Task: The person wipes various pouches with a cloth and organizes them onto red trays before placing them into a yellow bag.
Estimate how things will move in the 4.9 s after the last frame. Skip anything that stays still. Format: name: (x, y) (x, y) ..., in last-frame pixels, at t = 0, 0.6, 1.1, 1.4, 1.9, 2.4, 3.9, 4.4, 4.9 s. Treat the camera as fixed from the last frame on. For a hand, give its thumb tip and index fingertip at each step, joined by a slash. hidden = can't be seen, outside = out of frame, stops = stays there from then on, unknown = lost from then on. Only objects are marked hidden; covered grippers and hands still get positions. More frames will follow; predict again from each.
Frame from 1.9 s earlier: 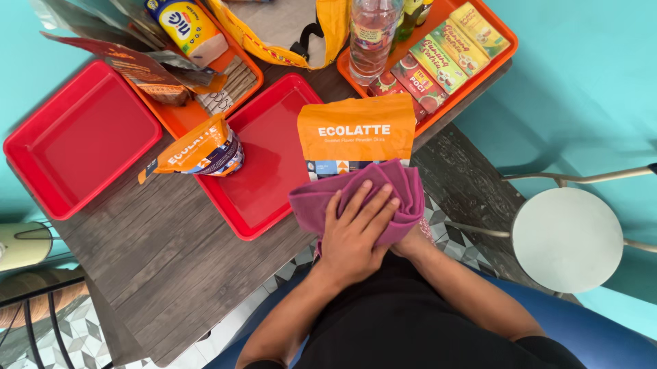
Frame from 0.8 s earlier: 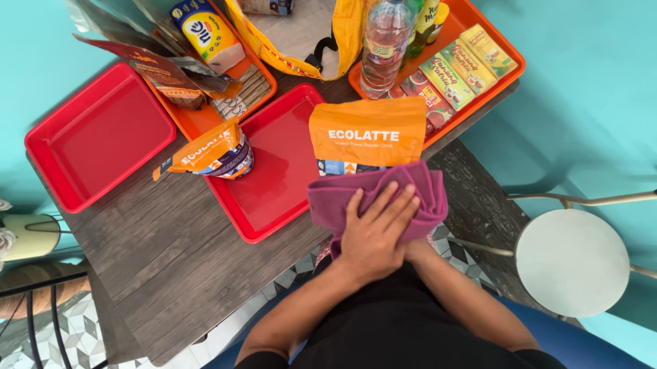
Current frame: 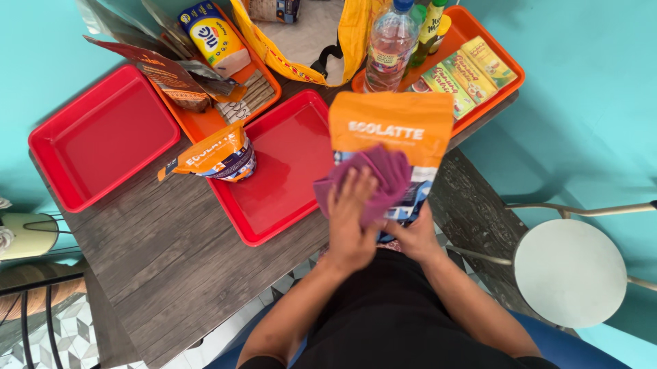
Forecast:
purple cloth: (368, 184) (330, 165) (341, 174) (367, 204) (364, 190) (356, 183) (349, 172) (372, 196) (374, 189)
orange Ecolatte strawberry pouch: (390, 162) (373, 179) (377, 167) (398, 145) (386, 151) (368, 145) (385, 162) (391, 144) (375, 146)
left hand: (377, 215)/(372, 179) (340, 188)/(322, 157) (353, 202)/(336, 167) (379, 231)/(366, 197) (369, 220)/(372, 183) (369, 216)/(375, 176) (366, 179)/(351, 139) (390, 224)/(396, 187) (391, 220)/(404, 182)
right hand: (380, 220)/(391, 190) (368, 234)/(374, 203) (370, 223)/(377, 192) (396, 191)/(406, 170) (391, 193)/(398, 169) (384, 191)/(388, 165) (414, 180)/(385, 171) (418, 174)/(389, 166) (409, 190)/(395, 173)

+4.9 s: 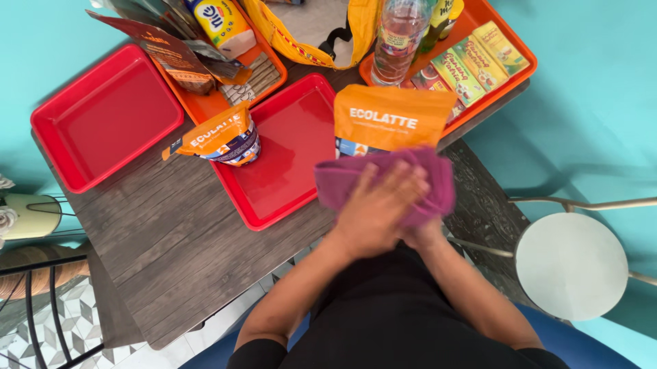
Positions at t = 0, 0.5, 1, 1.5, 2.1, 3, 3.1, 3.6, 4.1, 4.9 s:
purple cloth: (388, 187) (402, 201) (366, 257) (376, 187) (407, 216) (382, 183) (386, 189) (347, 174) (372, 235) (282, 198)
orange Ecolatte strawberry pouch: (390, 144) (387, 152) (392, 163) (398, 149) (412, 165) (421, 192) (426, 196) (391, 161) (387, 184) (304, 128)
left hand: (403, 219)/(420, 181) (420, 232)/(443, 197) (350, 189)/(371, 184) (390, 213)/(388, 176) (422, 259)/(442, 221) (385, 217)/(385, 184) (390, 222)/(389, 188) (362, 199)/(363, 168) (385, 267)/(387, 233) (297, 190)/(278, 181)
right hand: (423, 190)/(408, 172) (433, 232)/(443, 200) (438, 175)/(411, 167) (429, 182)/(395, 173) (435, 181)/(406, 165) (418, 180)/(391, 166) (419, 183)/(390, 171) (460, 159)/(433, 148) (406, 207)/(377, 203) (326, 160)/(332, 126)

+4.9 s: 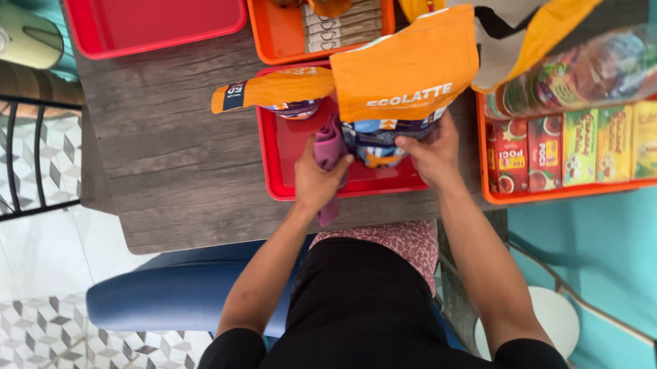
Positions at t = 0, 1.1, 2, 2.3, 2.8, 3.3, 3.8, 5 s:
purple cloth: (328, 159) (303, 212) (428, 178) (420, 162) (358, 152) (326, 160) (314, 175) (334, 172)
orange Ecolatte strawberry pouch: (398, 94) (371, 14) stops
left hand: (351, 158)/(331, 136) (320, 212)/(303, 170) (423, 168)/(415, 153) (405, 153)/(388, 134) (343, 164)/(353, 150) (315, 173)/(320, 165) (301, 177)/(305, 169) (324, 184)/(331, 172)
right hand: (397, 138)/(422, 100) (394, 148)/(405, 126) (429, 193)/(433, 176) (435, 180)/(437, 151) (388, 156)/(371, 135) outside outside outside

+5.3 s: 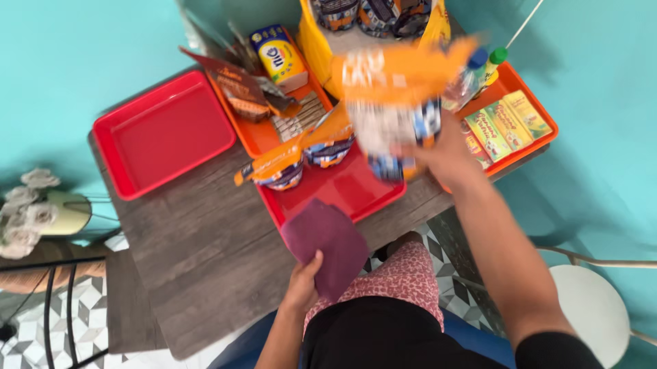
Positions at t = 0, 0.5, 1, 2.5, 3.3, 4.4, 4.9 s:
purple cloth: (325, 246) (322, 205) (343, 246) (381, 265) (409, 284) (403, 286) (399, 277)
orange Ecolatte red velvet pouch: (395, 111) (355, 242) (375, 223) (385, 235) (393, 219) (374, 222) (377, 218)
left hand: (318, 250)/(326, 241) (330, 239)/(355, 232) (372, 270)/(356, 244) (391, 298)/(394, 256) (406, 316)/(436, 286) (392, 322)/(423, 288) (394, 314)/(418, 276)
right hand: (397, 154)/(409, 108) (369, 281)/(361, 234) (422, 237)/(385, 210) (390, 283)/(388, 234) (422, 261)/(408, 236) (404, 267)/(395, 240) (403, 265)/(393, 236)

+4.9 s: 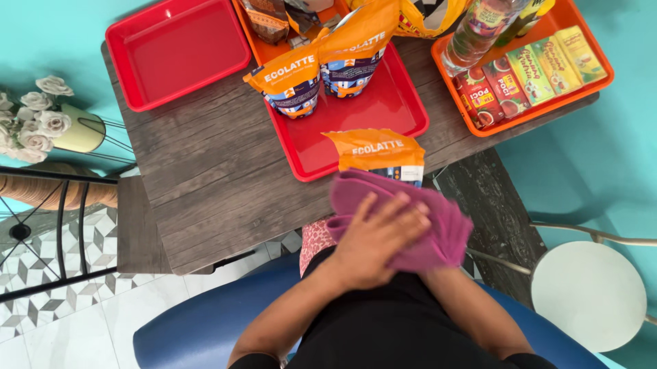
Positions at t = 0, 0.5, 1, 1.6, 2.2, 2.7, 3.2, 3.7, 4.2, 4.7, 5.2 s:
purple cloth: (400, 220) (376, 195) (362, 182) (372, 193) (376, 180) (384, 201) (392, 193) (388, 193) (386, 204) (388, 195) (346, 177)
orange Ecolatte red velvet pouch: (382, 174) (389, 192) (385, 203) (381, 201) (388, 203) (399, 166) (401, 156) (393, 147) (392, 152) (393, 145) (422, 138)
left hand: (390, 260)/(422, 218) (379, 226)/(392, 183) (372, 218)/(380, 170) (387, 230)/(397, 181) (375, 213)/(391, 165) (374, 236)/(379, 188) (382, 227)/(385, 177) (383, 228)/(401, 181) (375, 237)/(389, 190) (387, 228)/(402, 180) (348, 194)/(350, 172)
right hand: (404, 222)/(396, 195) (420, 197)/(387, 185) (409, 200)/(388, 181) (406, 210)/(398, 176) (410, 200)/(396, 180) (399, 193)/(385, 176) (426, 189)/(396, 172) (409, 180)/(385, 169) (420, 172)/(385, 164) (415, 177)/(384, 168) (445, 167)/(403, 141)

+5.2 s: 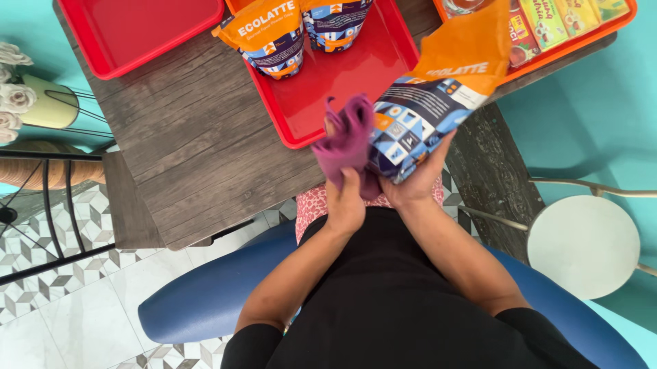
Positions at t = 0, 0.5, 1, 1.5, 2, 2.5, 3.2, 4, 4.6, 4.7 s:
purple cloth: (347, 146) (360, 169) (360, 174) (358, 171) (365, 221) (361, 211) (353, 118) (353, 133) (376, 132) (416, 166)
orange Ecolatte red velvet pouch: (433, 97) (472, 96) (475, 95) (464, 106) (386, 110) (409, 103) (397, 139) (413, 141) (399, 163) (403, 127)
left hand: (349, 165)/(351, 139) (339, 155)/(373, 144) (337, 162)/(376, 153) (336, 158)/(373, 150) (344, 153)/(373, 154) (346, 160)/(365, 155) (361, 153)/(346, 101) (371, 167)/(354, 134) (400, 166)/(403, 113) (419, 208)/(446, 163)
right hand: (458, 131)/(411, 101) (460, 149)/(439, 110) (474, 148)/(451, 106) (463, 147)/(442, 113) (419, 179)/(447, 92) (410, 166)/(430, 107) (382, 191)/(388, 150) (405, 194)/(402, 150) (402, 203)/(403, 152) (434, 179)/(428, 144)

